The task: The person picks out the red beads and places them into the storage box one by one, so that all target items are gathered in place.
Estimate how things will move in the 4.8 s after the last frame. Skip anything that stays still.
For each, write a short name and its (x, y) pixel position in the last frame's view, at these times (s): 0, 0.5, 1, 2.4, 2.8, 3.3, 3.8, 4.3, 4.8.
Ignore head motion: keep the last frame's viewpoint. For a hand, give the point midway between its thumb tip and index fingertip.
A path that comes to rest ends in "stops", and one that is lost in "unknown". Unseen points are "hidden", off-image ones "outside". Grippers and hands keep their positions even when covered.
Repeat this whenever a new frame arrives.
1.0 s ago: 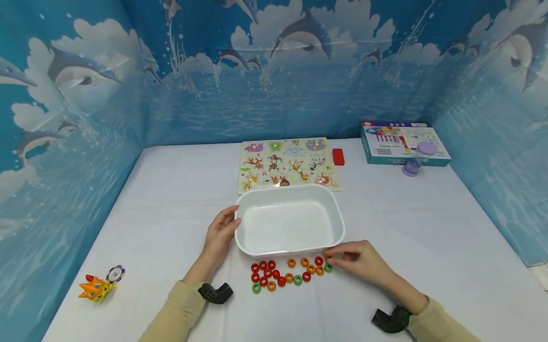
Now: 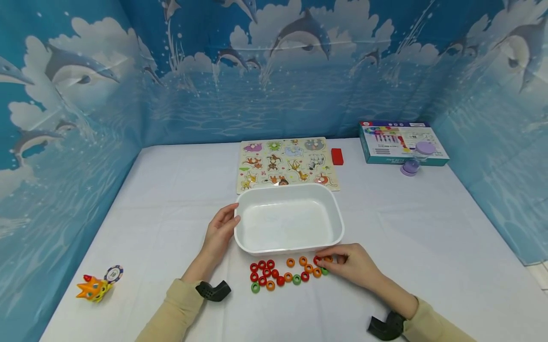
red ring bead: (317, 260) (329, 265) (284, 208) (257, 216) stops
red ring bead: (305, 276) (305, 276) (305, 276) (305, 276) (305, 276) (304, 276) (304, 276) (308, 276) (295, 222)
right hand: (326, 261) (337, 265) (293, 208) (298, 217) (312, 268) (311, 275) (312, 277) (315, 277) (303, 225)

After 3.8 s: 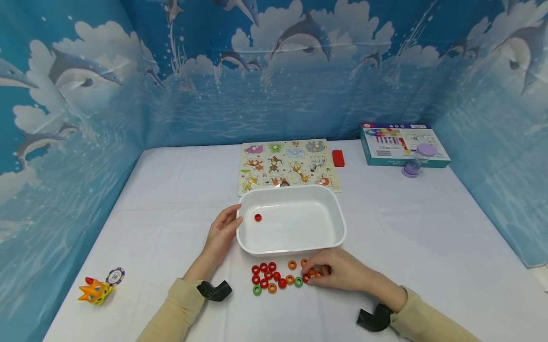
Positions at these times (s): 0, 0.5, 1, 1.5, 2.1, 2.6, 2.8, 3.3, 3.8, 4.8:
red ring bead: (306, 278) (310, 277) (297, 223) (259, 198) (266, 213) stops
red ring bead: (283, 283) (283, 283) (283, 283) (283, 283) (283, 283) (283, 283) (283, 283) (283, 283) (282, 282) (292, 253)
right hand: (313, 279) (317, 278) (305, 227) (268, 198) (272, 212) (270, 215) (272, 207) (292, 236) (289, 279) (298, 257)

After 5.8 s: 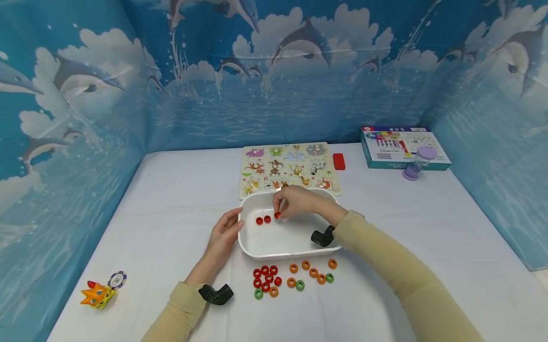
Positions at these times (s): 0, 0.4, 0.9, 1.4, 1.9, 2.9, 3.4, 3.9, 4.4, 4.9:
red ring bead: (277, 281) (277, 281) (277, 281) (277, 281) (277, 281) (291, 281) (292, 201) (280, 210) (282, 216) (282, 216)
right hand: (286, 215) (284, 218) (284, 218) (288, 219) (287, 283) (297, 280) (298, 202) (288, 209) (289, 214) (292, 215)

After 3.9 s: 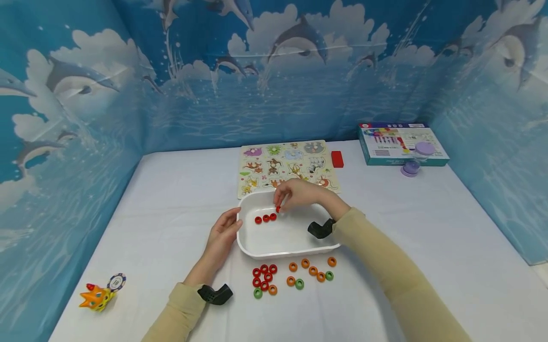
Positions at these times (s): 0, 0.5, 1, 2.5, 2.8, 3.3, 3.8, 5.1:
red ring bead: (273, 269) (273, 269) (273, 269) (275, 272) (277, 276) (288, 211) (288, 204) (287, 214)
right hand: (286, 208) (288, 213) (290, 214) (280, 273) (283, 279) (296, 213) (295, 201) (293, 205)

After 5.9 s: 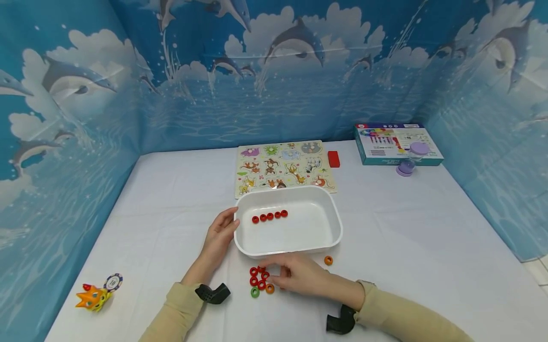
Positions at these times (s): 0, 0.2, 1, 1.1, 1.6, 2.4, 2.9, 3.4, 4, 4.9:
red ring bead: (261, 269) (261, 269) (263, 273) (263, 273) (262, 274) (269, 260) (254, 212) (255, 228) (257, 233) (257, 233)
right hand: (271, 274) (270, 270) (270, 272) (270, 274) (270, 275) (276, 263) (262, 212) (261, 226) (264, 218) (272, 284)

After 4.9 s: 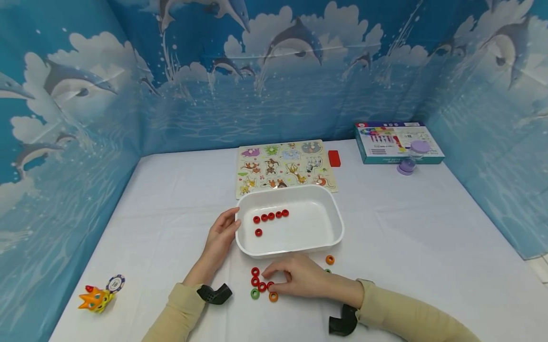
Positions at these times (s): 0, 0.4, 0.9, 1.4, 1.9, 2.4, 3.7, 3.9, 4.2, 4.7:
red ring bead: (271, 286) (270, 282) (269, 277) (262, 215) (265, 226) stops
red ring bead: (255, 272) (255, 272) (255, 272) (255, 272) (255, 272) (255, 272) (256, 273) (256, 274) (260, 272) (266, 273)
right hand: (274, 283) (275, 280) (277, 277) (270, 216) (272, 225) (273, 223) (263, 274) (263, 276) (266, 275) (272, 274)

